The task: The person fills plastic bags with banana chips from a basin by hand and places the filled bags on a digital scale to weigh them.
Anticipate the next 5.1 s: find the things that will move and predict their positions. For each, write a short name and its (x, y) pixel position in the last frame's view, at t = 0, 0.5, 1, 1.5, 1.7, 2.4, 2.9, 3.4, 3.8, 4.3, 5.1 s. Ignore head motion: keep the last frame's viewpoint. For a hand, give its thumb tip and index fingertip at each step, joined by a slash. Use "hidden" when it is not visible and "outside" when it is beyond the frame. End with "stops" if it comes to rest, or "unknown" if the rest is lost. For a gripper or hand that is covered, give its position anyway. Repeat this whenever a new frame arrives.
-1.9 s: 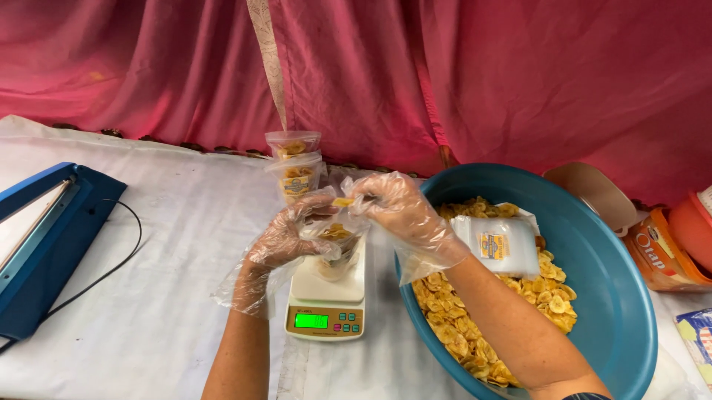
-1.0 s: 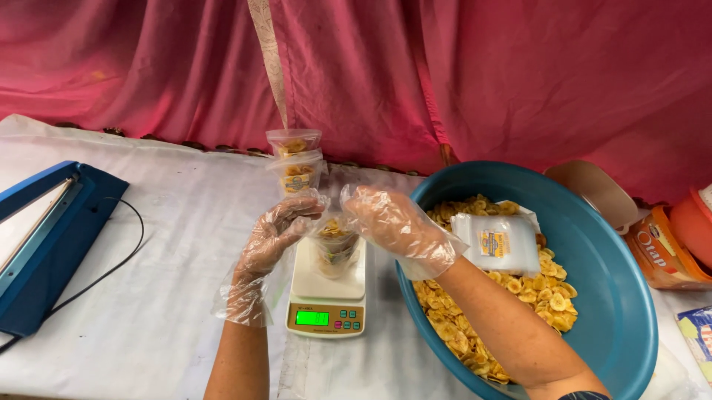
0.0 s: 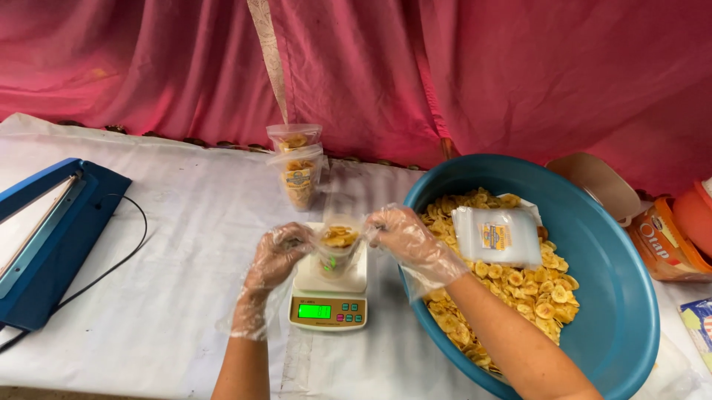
clear zip bag of banana chips: (337, 247) (375, 351) (370, 364) (342, 273) (334, 234) stops
left hand: (312, 249)/(309, 243) (335, 357)/(334, 352) (330, 369)/(334, 363) (305, 273)/(308, 267) (309, 237)/(311, 231) (292, 244)/(289, 225) (257, 291)/(257, 281) (266, 298)/(266, 290) (268, 272)/(267, 260) (272, 268)/(273, 256) (256, 267)/(257, 261)
right hand: (367, 237)/(366, 238) (411, 361)/(406, 341) (410, 370)/(400, 349) (381, 274)/(376, 272) (365, 231)/(359, 225) (421, 211)/(414, 187) (431, 244)/(430, 232) (437, 226)/(440, 220) (402, 204)/(399, 210) (343, 204)/(334, 195) (429, 234)/(437, 231)

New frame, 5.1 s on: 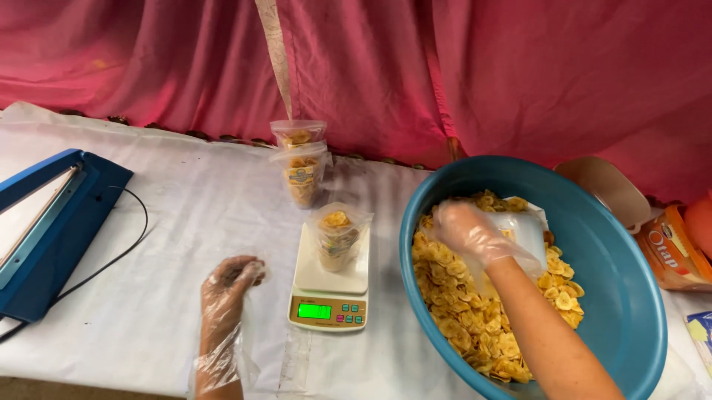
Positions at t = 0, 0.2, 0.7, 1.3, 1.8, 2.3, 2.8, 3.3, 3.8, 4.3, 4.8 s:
left hand: (254, 267)/(255, 261) (237, 288)/(238, 286) (249, 294)/(251, 292) (263, 293)/(266, 289) (268, 288)/(271, 283) (268, 291)/(271, 288) (259, 296)/(262, 292) (251, 294)/(255, 293) (251, 295)/(254, 293) (249, 298)/(253, 297) (255, 300)/(259, 298)
right hand: (430, 236)/(438, 232) (433, 278)/(436, 259) (444, 247)/(438, 245) (339, 220)/(326, 214) (420, 266)/(423, 251) (383, 210)/(383, 212) (355, 197)/(355, 192) (438, 296)/(451, 287) (432, 259)/(446, 256) (421, 220)/(418, 219) (432, 227)/(437, 233)

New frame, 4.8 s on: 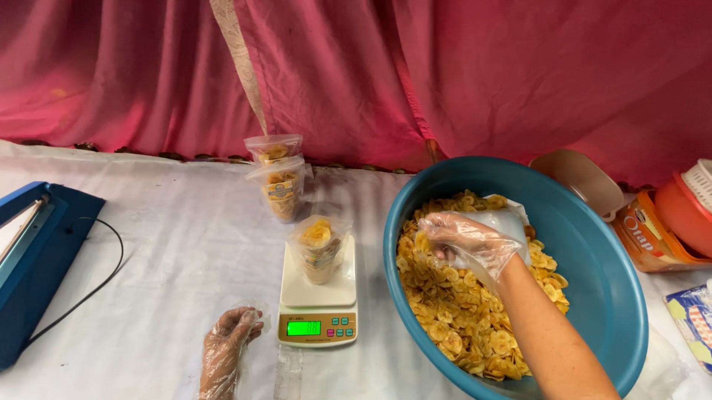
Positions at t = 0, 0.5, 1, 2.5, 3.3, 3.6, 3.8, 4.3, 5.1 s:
clear zip bag of banana chips: (318, 248) (318, 248) (318, 248) (318, 248) (318, 248) (318, 248) (318, 248) (320, 246) (385, 379)
left hand: (250, 314)/(254, 312) (254, 316)/(257, 314) (262, 313)/(266, 312) (245, 314)/(250, 314) (238, 310)/(242, 309) (223, 296)/(226, 298) (220, 269)/(227, 273) (294, 255)/(296, 250) (354, 383)/(355, 378)
right hand: (422, 230)/(427, 236) (421, 236)/(414, 228) (340, 205)/(329, 192) (369, 217)/(370, 214) (336, 201)/(334, 194) (425, 214)/(441, 210) (399, 226)/(403, 220) (347, 243)/(341, 235) (416, 393)/(410, 372)

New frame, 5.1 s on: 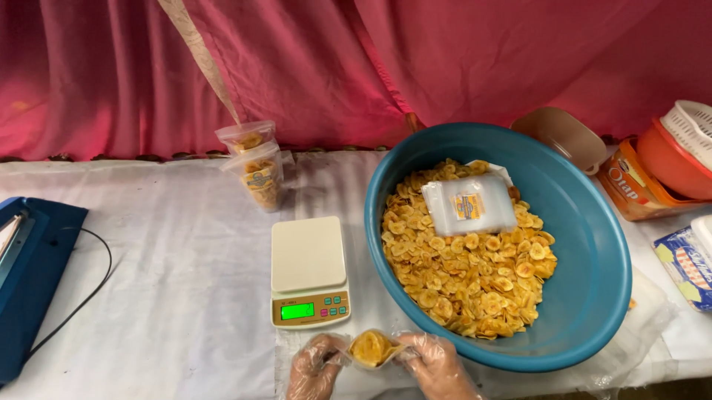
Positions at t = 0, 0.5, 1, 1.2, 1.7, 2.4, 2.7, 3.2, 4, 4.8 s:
clear zip bag of banana chips: (370, 349) (377, 351) (375, 340) (385, 354) (380, 349) (366, 362) (365, 356) (373, 336) (414, 302) (402, 262)
left hand: (346, 356)/(346, 352) (349, 355)/(347, 352) (348, 352)/(347, 346) (341, 373)/(343, 364) (334, 371)/(342, 362) (346, 373)/(339, 357) (369, 394)/(364, 333) (372, 350)/(371, 327) (408, 281)/(415, 269) (398, 228)/(399, 223)
right hand: (407, 360)/(400, 340) (415, 362)/(405, 342) (408, 349)/(398, 334) (431, 364)/(419, 342) (431, 364)/(413, 339) (405, 371)/(395, 345) (393, 369)/(382, 329) (393, 333)/(391, 325) (432, 280)/(431, 266) (434, 243)/(431, 232)

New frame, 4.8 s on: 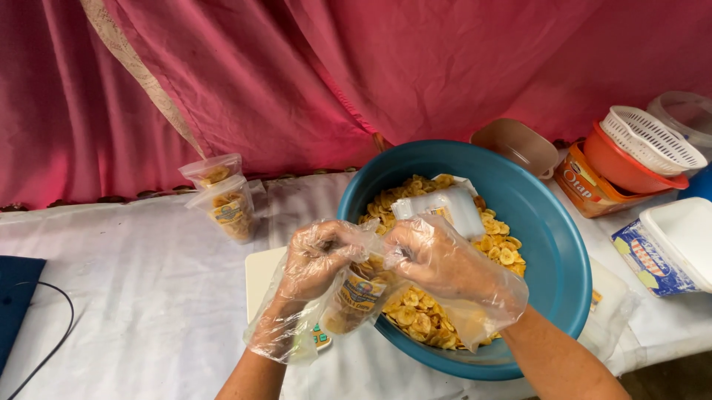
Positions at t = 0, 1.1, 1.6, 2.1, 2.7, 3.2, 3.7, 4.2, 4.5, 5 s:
clear zip bag of banana chips: (359, 287) (356, 280) (358, 286) (359, 282) (361, 288) (357, 265) (382, 277) (365, 293) (379, 281) (379, 279)
left hand: (361, 250)/(362, 244) (359, 237)/(356, 238) (357, 242)/(369, 234) (360, 245)/(361, 244) (346, 252)/(350, 244) (350, 287)/(354, 238) (390, 318)/(384, 271) (383, 297)/(380, 260) (379, 318)/(387, 288) (354, 264)/(392, 276)
right hand: (395, 262)/(392, 251) (405, 251)/(399, 248) (402, 253)/(403, 255) (396, 261)/(397, 255) (403, 251)/(402, 247) (405, 236)/(406, 240) (396, 249)/(395, 240) (379, 252)/(385, 251) (375, 226)/(381, 226) (374, 229)/(378, 226)

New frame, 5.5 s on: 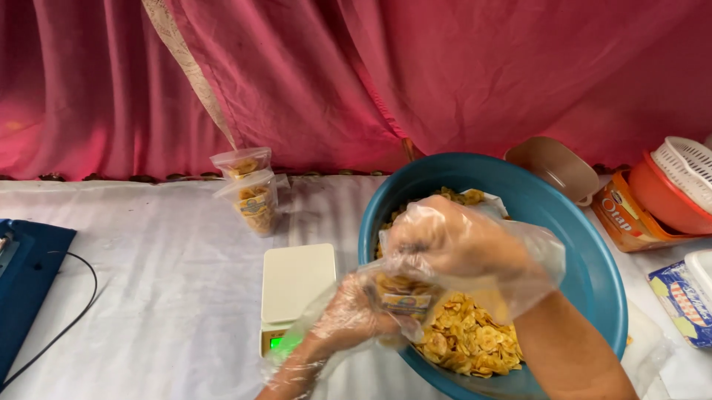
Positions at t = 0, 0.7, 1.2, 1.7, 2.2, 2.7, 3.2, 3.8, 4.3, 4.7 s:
clear zip bag of banana chips: (403, 296) (144, 203) (218, 187) (222, 190) stops
empty labeled clear zip bag: (474, 227) (474, 227) (474, 227) (474, 227) (505, 230) (508, 247) (556, 264) (546, 297) (556, 296) (553, 296)
left hand: (406, 311)/(409, 273) (171, 212)/(154, 198) (220, 206)/(211, 189) (206, 230)/(181, 219) (236, 294)/(229, 285) (445, 253)/(441, 243) (467, 257)/(467, 239) (465, 276)/(470, 266) stops
right hand: (394, 265)/(394, 258) (476, 243)/(464, 224) (569, 309)/(562, 295) (456, 271)/(470, 264) (461, 246)/(461, 244) (474, 230)/(473, 240) (473, 255)/(468, 244) (452, 250)/(446, 260) (454, 253)/(452, 261) (457, 253)/(454, 262)

